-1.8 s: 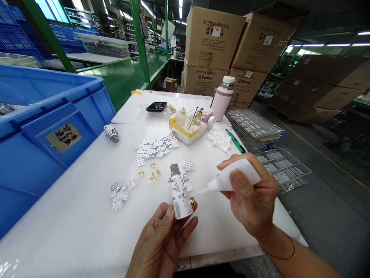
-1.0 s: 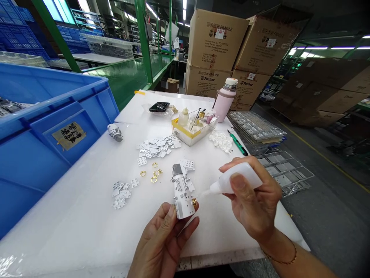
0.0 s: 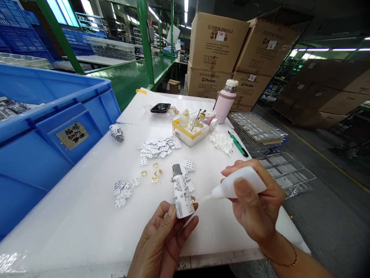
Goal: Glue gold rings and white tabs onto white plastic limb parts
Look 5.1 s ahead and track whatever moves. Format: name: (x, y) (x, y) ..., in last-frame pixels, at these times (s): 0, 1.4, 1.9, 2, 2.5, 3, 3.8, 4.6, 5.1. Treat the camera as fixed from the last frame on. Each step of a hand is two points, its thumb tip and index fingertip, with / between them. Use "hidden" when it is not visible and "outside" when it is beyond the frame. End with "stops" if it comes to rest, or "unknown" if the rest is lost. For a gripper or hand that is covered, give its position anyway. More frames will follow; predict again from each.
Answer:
white plastic limb part with grey end: (182, 193) (180, 213) (130, 215) (117, 220) (107, 221) (149, 200) (147, 203) (153, 203) (160, 201)
white glue squeeze bottle: (239, 183) (240, 165) (236, 168) stops
small white patterned tab: hidden hidden hidden hidden hidden (156, 209) (144, 223) (154, 227) (157, 224)
left hand: (179, 203)/(181, 201) (173, 224)/(174, 221) (123, 233)/(127, 228) (111, 238)/(117, 226) (103, 244)/(106, 224) (143, 218)/(147, 220) (140, 220)/(146, 227) (148, 220)/(145, 243) (158, 223)/(156, 225)
right hand: (237, 182)/(228, 178) (230, 169)/(232, 165) (190, 181)/(186, 182) (158, 186)/(155, 189) (142, 183)/(142, 189) (167, 210)/(155, 209) (168, 223)/(149, 219) (164, 218)/(170, 204) (164, 223)/(166, 201)

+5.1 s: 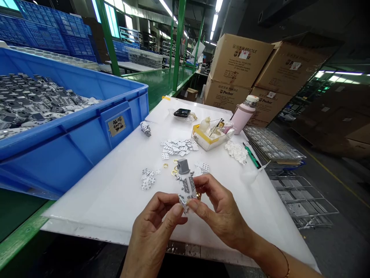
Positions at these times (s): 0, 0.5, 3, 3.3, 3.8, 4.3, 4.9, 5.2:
white plastic limb part with grey end: (146, 129) (146, 129) (186, 181) (197, 190) (200, 189) (201, 189) (199, 192) (196, 194)
white glue squeeze bottle: (249, 175) (249, 175) (249, 175) (254, 170) (255, 172) (255, 177) (256, 179) (257, 180)
left hand: (185, 201)/(182, 205) (187, 207)/(179, 199) (187, 176)/(192, 174) (194, 185)/(203, 180) (198, 186)/(204, 180) (204, 183)/(203, 186) (203, 184)/(203, 185) (194, 185)/(199, 182)
right hand: (189, 202)/(191, 187) (199, 211)/(192, 186) (253, 176)/(257, 183) (266, 163)/(259, 175) (262, 159)/(252, 165) (260, 164)/(250, 170) (264, 166)/(252, 170) (266, 168)/(254, 172)

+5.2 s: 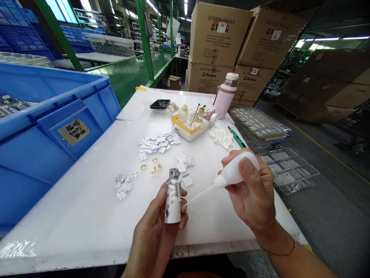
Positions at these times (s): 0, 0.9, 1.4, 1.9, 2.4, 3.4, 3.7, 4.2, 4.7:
white plastic limb part with grey end: (173, 197) (180, 198) (180, 198) (181, 198) (180, 198) (180, 197) (179, 198) (177, 201) (149, 199)
white glue squeeze bottle: (237, 170) (228, 177) (227, 178) (227, 179) (229, 179) (230, 184) (238, 171) (230, 157) (223, 158)
left hand: (169, 188)/(178, 181) (179, 190)/(172, 180) (180, 188)/(173, 180) (181, 189)/(175, 180) (182, 191)/(174, 180) (180, 188)/(172, 180) (180, 189)/(172, 180) (173, 192)/(172, 184) (145, 198)/(143, 185)
right hand: (240, 159)/(228, 165) (228, 171)/(218, 175) (225, 171)/(215, 174) (226, 171)/(216, 177) (231, 169)/(220, 174) (228, 178)/(219, 180) (250, 156)/(233, 164) (225, 160)/(229, 160) (168, 168)/(166, 168)

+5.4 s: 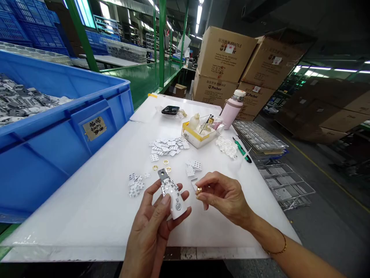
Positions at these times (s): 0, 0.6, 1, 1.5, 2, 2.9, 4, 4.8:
white plastic limb part with grey end: (172, 194) (177, 192) (175, 191) (177, 189) (177, 191) (170, 190) (162, 192) (162, 190)
gold ring: (199, 191) (202, 188) (202, 189) (197, 197) (194, 202) (188, 200) (179, 200) (178, 200)
left hand: (171, 190)/(166, 180) (176, 187)/(170, 178) (176, 188)/(168, 178) (185, 190)/(168, 179) (188, 197)/(168, 185) (177, 195)/(162, 184) (168, 193)/(155, 183) (168, 191)/(154, 183)
right hand: (198, 200)/(198, 189) (203, 194)/(200, 186) (202, 197)/(198, 188) (196, 205)/(191, 193) (193, 209)/(197, 202) (185, 213)/(189, 195) (178, 205)/(181, 206) (199, 138)/(198, 145)

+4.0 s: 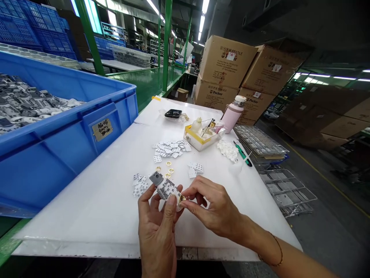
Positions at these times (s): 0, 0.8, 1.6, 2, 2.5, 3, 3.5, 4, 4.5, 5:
white plastic limb part with grey end: (167, 191) (167, 189) (175, 194) (178, 194) (180, 194) (178, 193) (177, 189) (177, 191) (184, 193) (190, 195)
white glue squeeze bottle: (236, 168) (236, 168) (236, 168) (236, 168) (236, 168) (236, 168) (236, 168) (236, 168) (236, 168) (245, 165)
gold ring: (183, 198) (182, 199) (186, 206) (189, 206) (188, 206) (187, 206) (192, 201) (192, 200) (190, 207) (188, 213)
thin black stick tool: (208, 127) hidden (224, 126) (204, 186) (233, 128) (211, 119) (209, 127) stops
left hand: (173, 191)/(160, 183) (174, 189)/(160, 182) (192, 198)/(165, 180) (195, 199)/(170, 181) (195, 199)/(172, 181) (194, 196)/(169, 178) (181, 191)/(166, 177) (186, 192)/(164, 180) unknown
right hand: (182, 203)/(185, 204) (202, 140)/(201, 147) (233, 116)/(226, 124) (209, 174)/(205, 180) (239, 122)/(233, 132) (214, 108)/(215, 114) (196, 204)/(194, 196) (194, 206)/(192, 205) (245, 170)/(254, 163) (247, 163)/(246, 172)

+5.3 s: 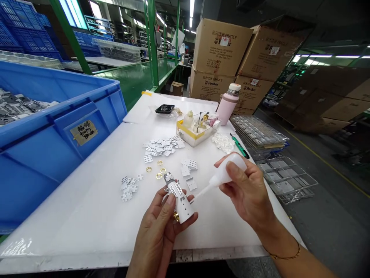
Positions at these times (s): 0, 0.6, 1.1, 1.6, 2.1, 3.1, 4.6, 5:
white glue squeeze bottle: (229, 169) (225, 178) (226, 180) (232, 184) (229, 185) (231, 191) (227, 187) (233, 188)
right hand: (227, 164)/(222, 171) (219, 175)/(214, 177) (218, 178)/(214, 179) (227, 179)/(221, 181) (221, 183)/(217, 184) (222, 190)/(218, 188) (221, 186)/(216, 183) (229, 185)/(221, 183)

